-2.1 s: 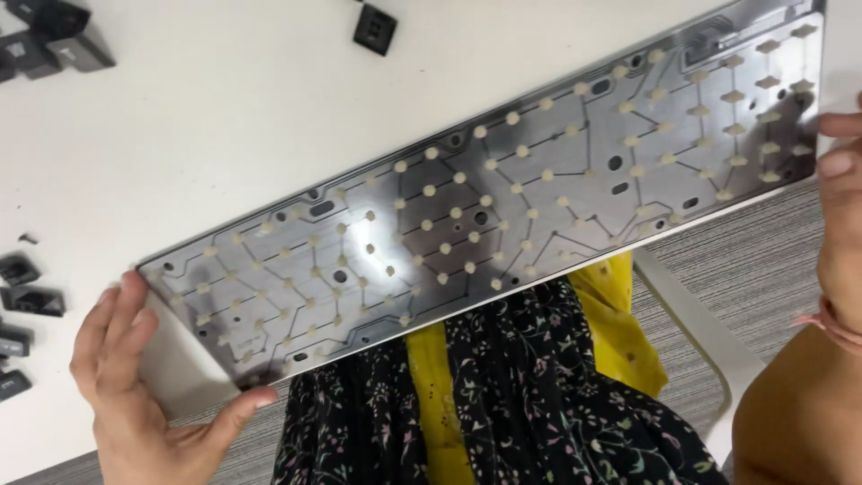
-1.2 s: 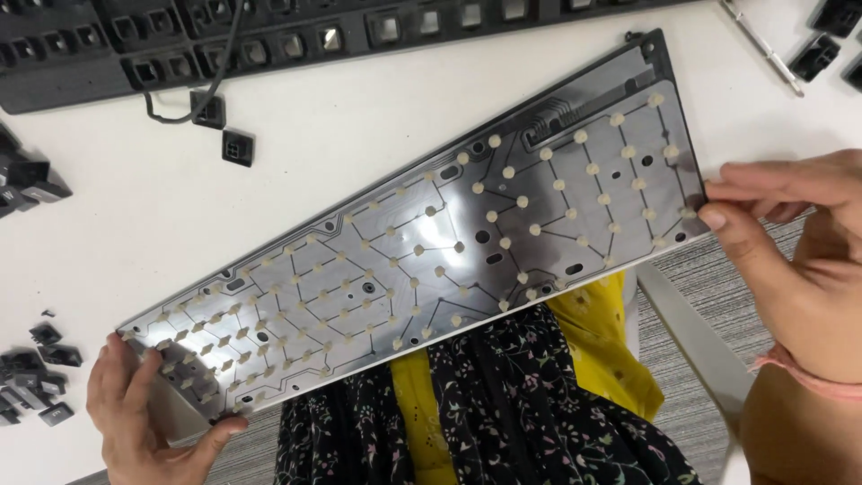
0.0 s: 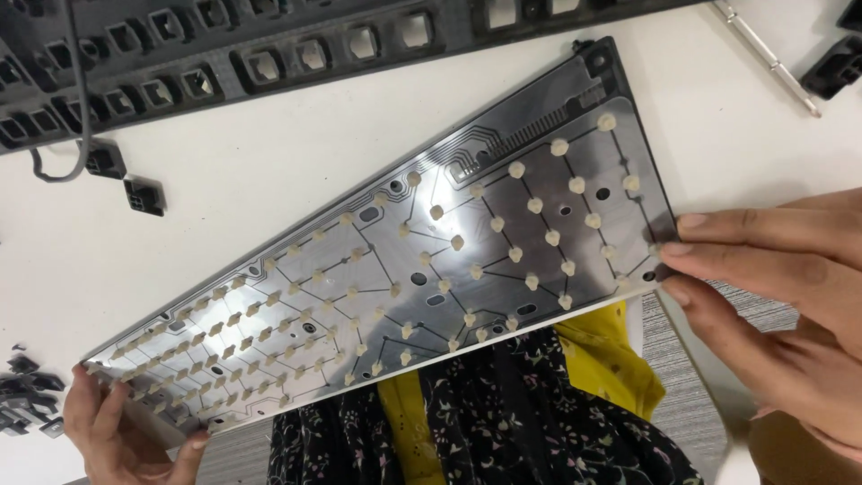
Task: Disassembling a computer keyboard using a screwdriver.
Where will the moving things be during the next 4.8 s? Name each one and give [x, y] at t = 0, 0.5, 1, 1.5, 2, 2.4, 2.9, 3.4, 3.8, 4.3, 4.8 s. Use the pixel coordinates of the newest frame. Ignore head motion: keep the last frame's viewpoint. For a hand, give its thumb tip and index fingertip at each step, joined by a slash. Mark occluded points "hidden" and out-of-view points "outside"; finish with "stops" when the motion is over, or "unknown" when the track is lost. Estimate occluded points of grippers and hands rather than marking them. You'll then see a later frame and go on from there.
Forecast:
translucent keyboard membrane sheet with rubber domes: [366, 286] [362, 286] [379, 293] [386, 293] [395, 290] [390, 289] [390, 290] [397, 288] [409, 285] [445, 273] [438, 284]
left hand: [218, 428]/[118, 382] [178, 423]/[102, 378] [184, 420]/[95, 377] [172, 423]/[115, 384] [173, 423]/[156, 392] [176, 414]/[146, 388] [170, 413]/[141, 387] [179, 425]/[136, 381] [184, 422]/[129, 377] [194, 421]/[145, 381] [209, 415]/[165, 381]
right hand: [674, 291]/[683, 256] [675, 285]/[675, 239] [706, 319]/[692, 268] [706, 282]/[717, 278] [713, 287]/[733, 283] [714, 291]/[730, 284] [726, 285]/[726, 281] [708, 281]/[708, 275] [716, 283]/[709, 277] [738, 278]/[736, 268] [693, 271]/[700, 259]

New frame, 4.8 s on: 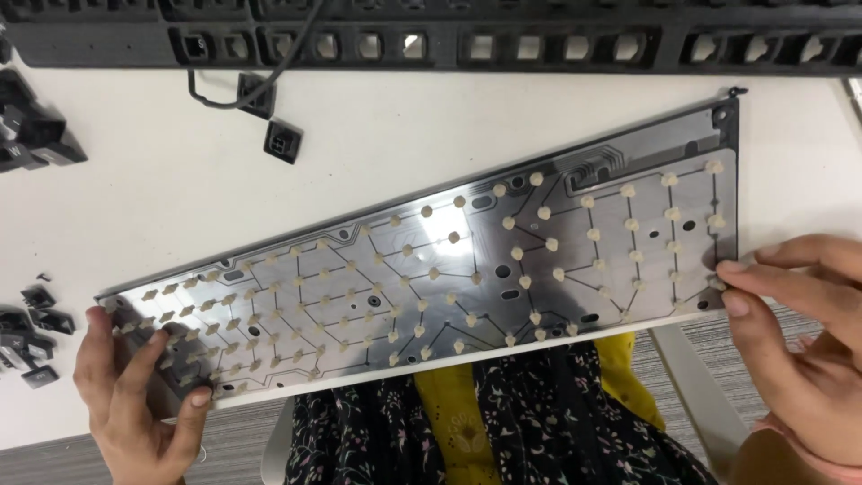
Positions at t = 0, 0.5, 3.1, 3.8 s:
translucent keyboard membrane sheet with rubber domes: [434, 278] [437, 288] [726, 77] [731, 60]
left hand: [207, 379]/[161, 336] [215, 377]/[168, 332] [273, 430]/[77, 388] [239, 452]/[44, 412]
right hand: [736, 294]/[745, 283] [731, 295]/[737, 279] [732, 149]/[726, 89] [736, 153]/[723, 88]

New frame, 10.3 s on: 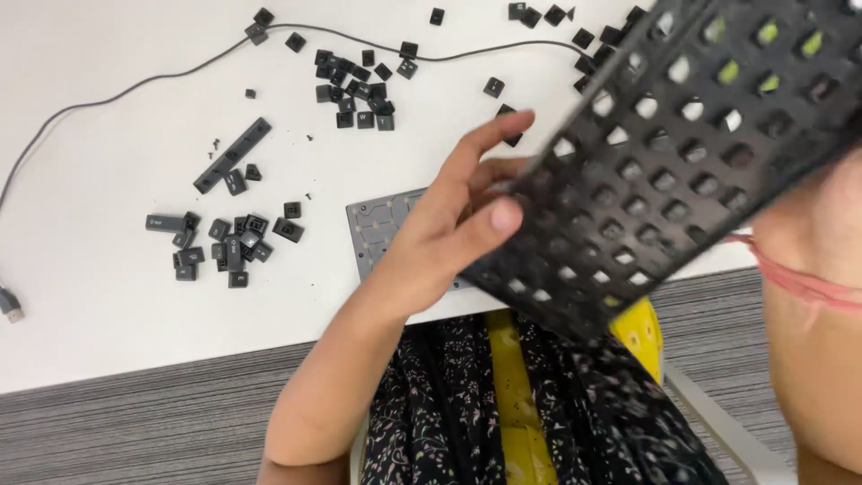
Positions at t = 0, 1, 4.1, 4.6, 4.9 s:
black keyboard top frame with cable: [673, 168] hidden [644, 203] [532, 179] [542, 164]
right hand: [832, 62]/outside outside outside outside outside

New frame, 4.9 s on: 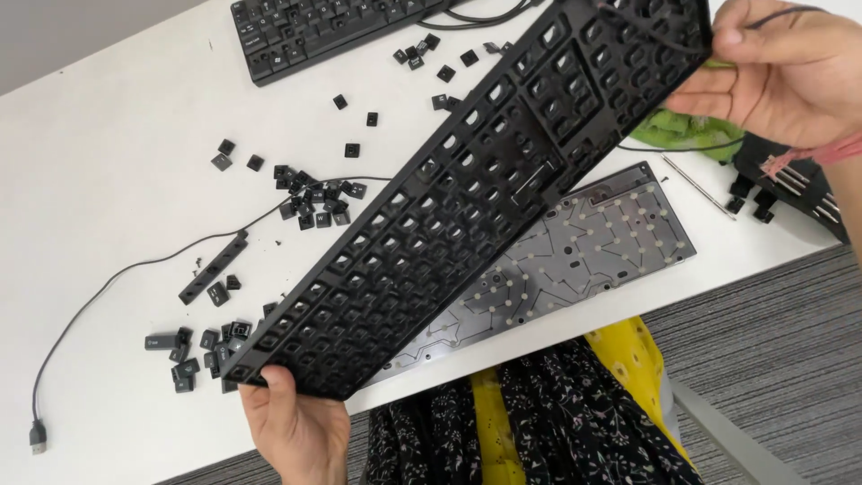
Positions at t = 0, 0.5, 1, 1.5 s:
black keyboard top frame with cable: [451, 216] [466, 223] [484, 261] [504, 274]
left hand: [266, 370]/[269, 344] [280, 345]/[286, 320] [301, 338]/[305, 321] [314, 330]/[321, 313]
right hand: [732, 23]/[719, 47] [737, 49]/[712, 74] [729, 152]/[713, 159] [769, 196]/[762, 194]

